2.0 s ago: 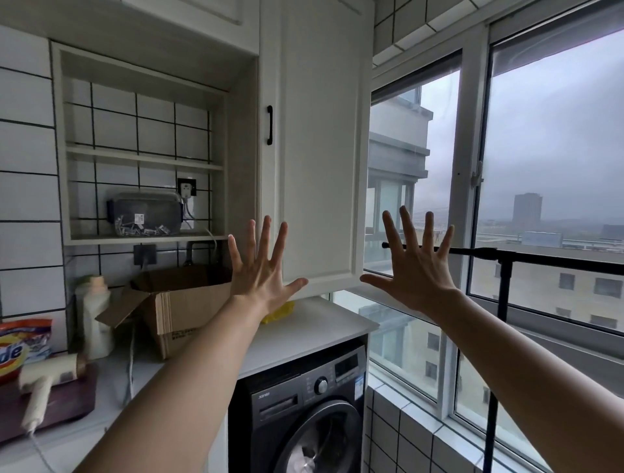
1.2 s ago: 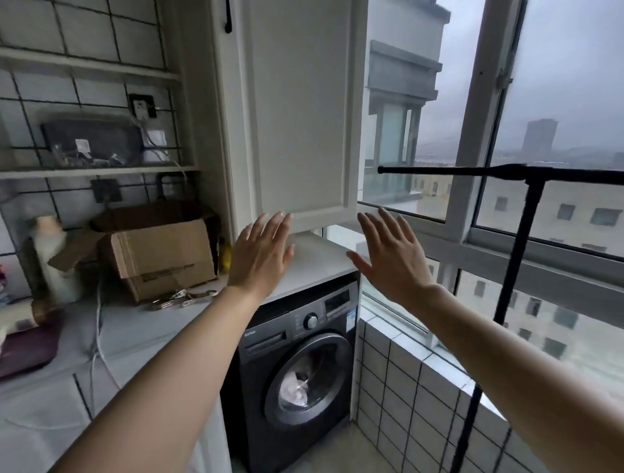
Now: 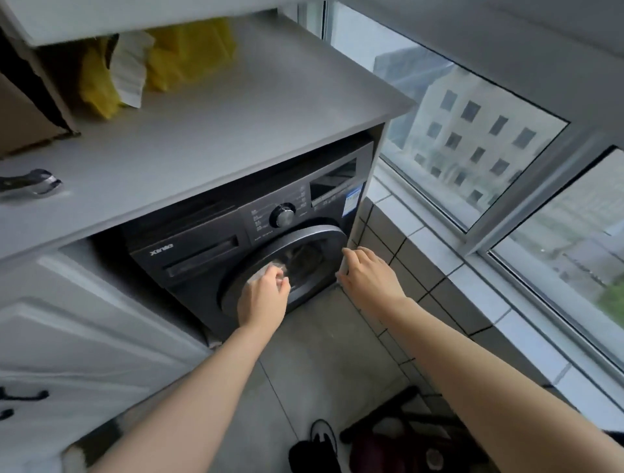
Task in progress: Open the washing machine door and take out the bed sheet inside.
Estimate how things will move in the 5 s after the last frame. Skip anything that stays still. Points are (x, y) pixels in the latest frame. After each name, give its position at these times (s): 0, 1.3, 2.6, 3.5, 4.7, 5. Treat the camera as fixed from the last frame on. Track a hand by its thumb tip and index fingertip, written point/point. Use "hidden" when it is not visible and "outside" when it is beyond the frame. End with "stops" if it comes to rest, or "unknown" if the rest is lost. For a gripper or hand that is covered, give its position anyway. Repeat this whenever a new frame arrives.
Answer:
round washing machine door: (290, 268) (275, 277) (277, 361) (232, 372) (150, 418) (150, 418)
left hand: (284, 275)/(282, 274) (290, 246)/(293, 251) (248, 360)/(246, 362) (168, 415)/(165, 404) (281, 310)/(273, 308) (271, 297)/(264, 279)
right hand: (338, 271)/(346, 248) (321, 242)/(317, 226) (268, 410)/(281, 398) (171, 445)/(180, 439) (313, 301)/(311, 297) (294, 286)/(294, 274)

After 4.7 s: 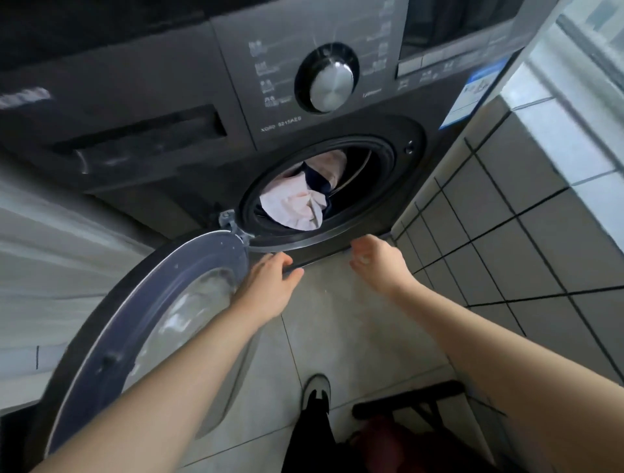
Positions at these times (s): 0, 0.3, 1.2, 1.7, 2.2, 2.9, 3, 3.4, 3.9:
pink bed sheet with navy trim: (301, 193) (301, 193) (291, 176) (295, 207) (300, 235) (291, 260) (289, 259) (298, 261) (301, 268)
left hand: (300, 267)/(290, 259) (295, 238)/(290, 211) (288, 212)/(293, 206) (297, 266)/(305, 258) (310, 264)/(280, 279) (285, 298)/(291, 298) (280, 297)/(272, 303) (287, 289)/(287, 302) (310, 309)/(297, 300)
right hand: (356, 263)/(354, 256) (330, 229)/(335, 212) (321, 205)/(318, 205) (338, 273)/(336, 267) (343, 318)/(331, 312) (306, 231)/(302, 244) (311, 236)/(309, 235) (364, 277)/(345, 271) (348, 281)/(340, 297)

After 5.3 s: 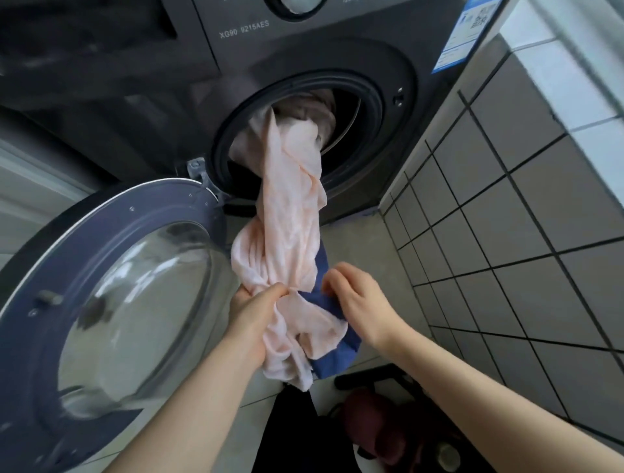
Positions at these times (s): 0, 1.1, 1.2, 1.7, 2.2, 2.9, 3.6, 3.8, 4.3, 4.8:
pink bed sheet with navy trim: (291, 239) (291, 242) (297, 241) (288, 226) (293, 241) (291, 237) (284, 238) (283, 241) (275, 230) (269, 238)
left hand: (282, 284)/(275, 288) (260, 286)/(255, 285) (267, 288)/(260, 288) (302, 280)/(285, 270) (295, 297)/(284, 281) (290, 274)/(281, 284) (296, 296)/(276, 283) (291, 304)/(273, 291) (272, 296)/(258, 264) (275, 300)/(255, 270)
right hand: (330, 274)/(328, 295) (367, 236)/(358, 228) (380, 229)/(370, 225) (310, 309)/(302, 327) (325, 239)/(313, 254) (347, 265)/(365, 285) (345, 239)/(344, 269) (329, 251)/(315, 253) (322, 280)/(297, 260) (344, 279)/(338, 279)

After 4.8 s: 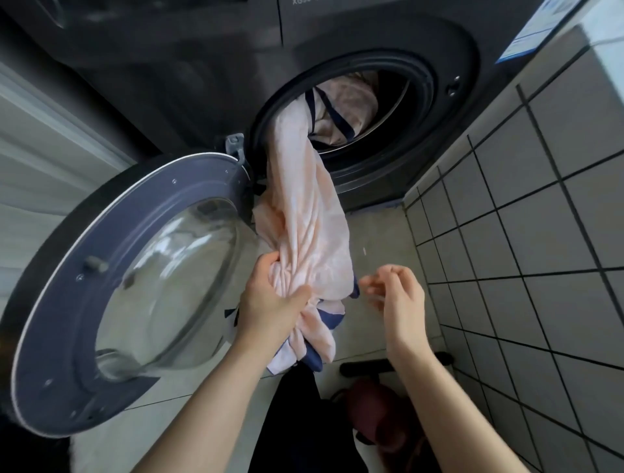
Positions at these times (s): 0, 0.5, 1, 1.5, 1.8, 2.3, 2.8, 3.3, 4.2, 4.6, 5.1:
pink bed sheet with navy trim: (307, 224) (309, 223) (304, 228) (295, 240) (301, 249) (293, 273) (274, 282) (311, 284) (296, 253) (286, 260) (271, 257)
left hand: (308, 288)/(290, 256) (306, 291)/(294, 266) (288, 245)/(297, 260) (294, 294)/(281, 299) (322, 300)/(298, 290) (312, 353)/(292, 321) (274, 406)/(286, 359) (242, 293)/(248, 314) (322, 283)/(287, 264) (288, 304)/(260, 276) (250, 323)/(267, 260)
right hand: (379, 274)/(372, 273) (344, 241)/(342, 248) (315, 298)/(332, 317) (314, 362)/(326, 368) (302, 358)/(301, 365) (298, 266)/(341, 250) (263, 298)/(291, 270) (313, 308)/(328, 267) (300, 358)/(275, 304) (327, 297)/(314, 231) (277, 279)/(232, 240)

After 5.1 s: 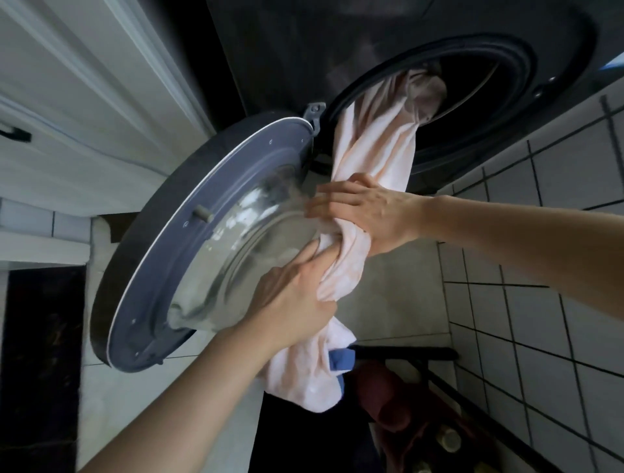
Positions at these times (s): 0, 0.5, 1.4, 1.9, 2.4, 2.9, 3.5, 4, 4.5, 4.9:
pink bed sheet with navy trim: (349, 234) (345, 223) (362, 213) (372, 214) (351, 226) (338, 225) (373, 228) (360, 222) stops
left hand: (328, 295)/(352, 236) (310, 269)/(345, 238) (336, 266)/(326, 234) (342, 266)/(340, 229) (321, 264)/(330, 251) (284, 260)/(299, 233) (305, 309)/(319, 236) (336, 276)/(364, 229) (344, 281)/(340, 216) (370, 273)/(356, 191)
right hand: (344, 256)/(307, 211) (343, 239)/(335, 227) (390, 224)/(361, 206) (371, 249)/(370, 194) (365, 259)/(322, 214) (343, 244)/(326, 225) (422, 189)/(408, 165) (387, 198)/(361, 175) (377, 234)/(357, 200) (353, 246)/(356, 199)

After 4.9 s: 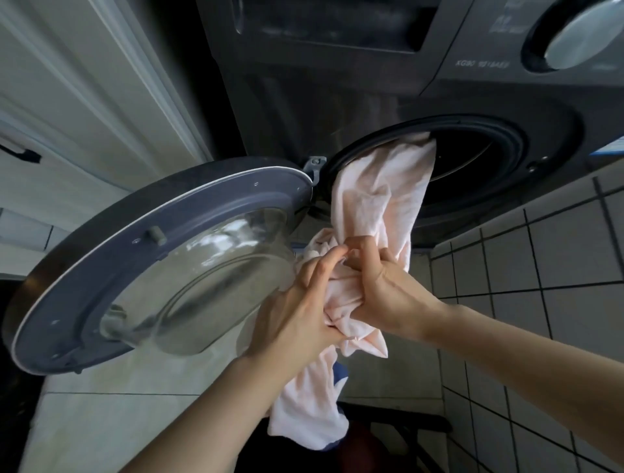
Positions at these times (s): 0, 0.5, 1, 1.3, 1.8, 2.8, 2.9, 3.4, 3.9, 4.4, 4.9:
pink bed sheet with navy trim: (346, 283) (339, 287) (333, 289) (321, 292) (311, 290) (319, 291) (321, 290) (316, 302) (311, 307) (306, 297) (284, 283)
left hand: (352, 333)/(344, 248) (336, 304)/(322, 264) (309, 329)/(311, 300) (287, 340)/(290, 309) (265, 340)/(269, 301) (256, 320)/(285, 286) (259, 314)/(281, 286) (274, 316)/(282, 260) (326, 325)/(286, 257) (284, 324)/(270, 287) (260, 312)/(238, 281)
right hand: (337, 302)/(344, 255) (331, 306)/(330, 269) (351, 324)/(320, 254) (343, 295)/(308, 238) (331, 268)/(318, 243) (374, 264)/(365, 242) (375, 270)/(355, 227) (352, 294)/(309, 260) (321, 294)/(302, 276) (328, 287)/(306, 246) (331, 245)/(323, 193)

